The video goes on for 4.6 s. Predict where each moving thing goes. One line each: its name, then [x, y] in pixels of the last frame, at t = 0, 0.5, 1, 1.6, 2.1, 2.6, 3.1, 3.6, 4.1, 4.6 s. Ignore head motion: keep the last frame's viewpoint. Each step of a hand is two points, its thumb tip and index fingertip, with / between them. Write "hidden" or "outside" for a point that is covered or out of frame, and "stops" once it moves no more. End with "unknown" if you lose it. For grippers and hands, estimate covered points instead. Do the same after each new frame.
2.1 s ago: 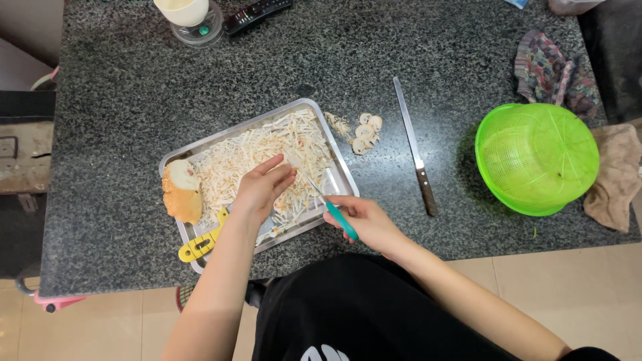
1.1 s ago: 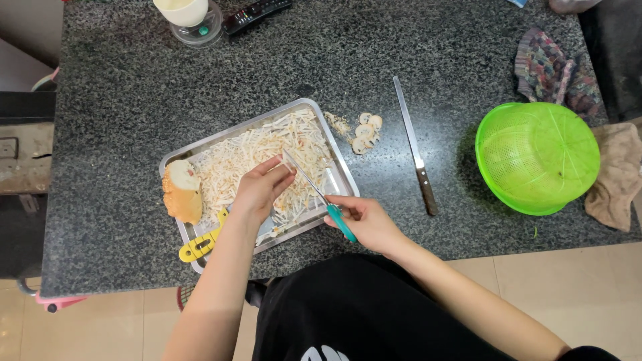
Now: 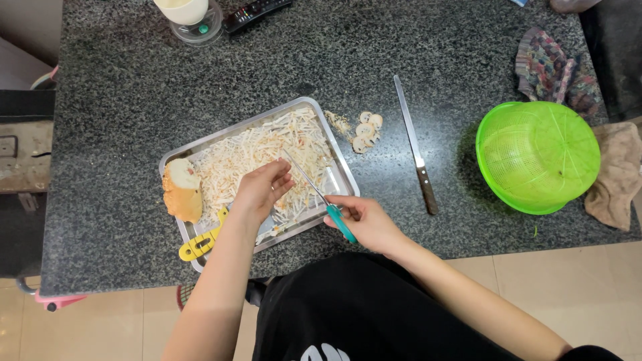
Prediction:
teal-handled scissors: [327, 204] [326, 205] [352, 193] [404, 182] [375, 191] [319, 195] [319, 198] [318, 200] stops
thin bread slice: [362, 144] [362, 144] [362, 144] [370, 145] [336, 146] [287, 161] [285, 163] [285, 163] [281, 165] [281, 166]
left hand: [284, 161]/[285, 163] [285, 162]/[285, 165] [301, 166]/[287, 175] [362, 153]/[351, 144] [328, 146]/[324, 144] [283, 164]/[280, 166] [282, 165]/[284, 171] stops
right hand: [328, 222]/[329, 199] [325, 223]/[327, 199] [348, 207]/[354, 189] [397, 191]/[400, 184] [375, 199]/[372, 190] [320, 204]/[317, 200] [318, 212]/[316, 200] [318, 214]/[318, 200] [318, 211]/[317, 203] [315, 219]/[315, 203]

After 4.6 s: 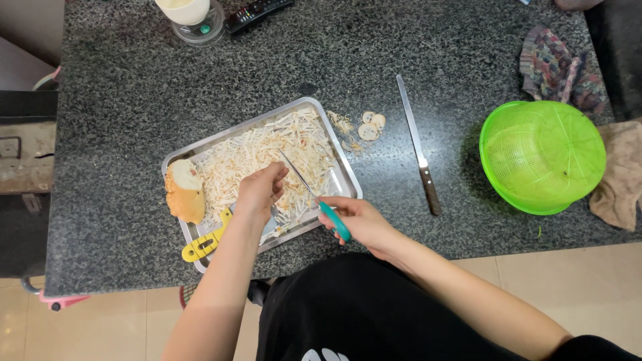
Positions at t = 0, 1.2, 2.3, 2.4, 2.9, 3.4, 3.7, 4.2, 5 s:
teal-handled scissors: [320, 203] [319, 206] [409, 182] [416, 187] [377, 194] [333, 201] stops
thin bread slice: [368, 131] [368, 131] [373, 136] [372, 137] [333, 146] [295, 163] stops
left hand: [282, 164]/[283, 171] [280, 165]/[282, 171] [370, 136]/[365, 129] [368, 139]/[360, 128] [329, 148]/[324, 146] [287, 167]/[283, 164] stops
right hand: [318, 218]/[318, 202] [321, 224]/[320, 205] [399, 191]/[404, 184] [405, 196]/[410, 189] [375, 204]/[374, 194] [333, 217]/[333, 197] [333, 213]/[332, 200] [330, 218]/[329, 199] [329, 218]/[328, 202]

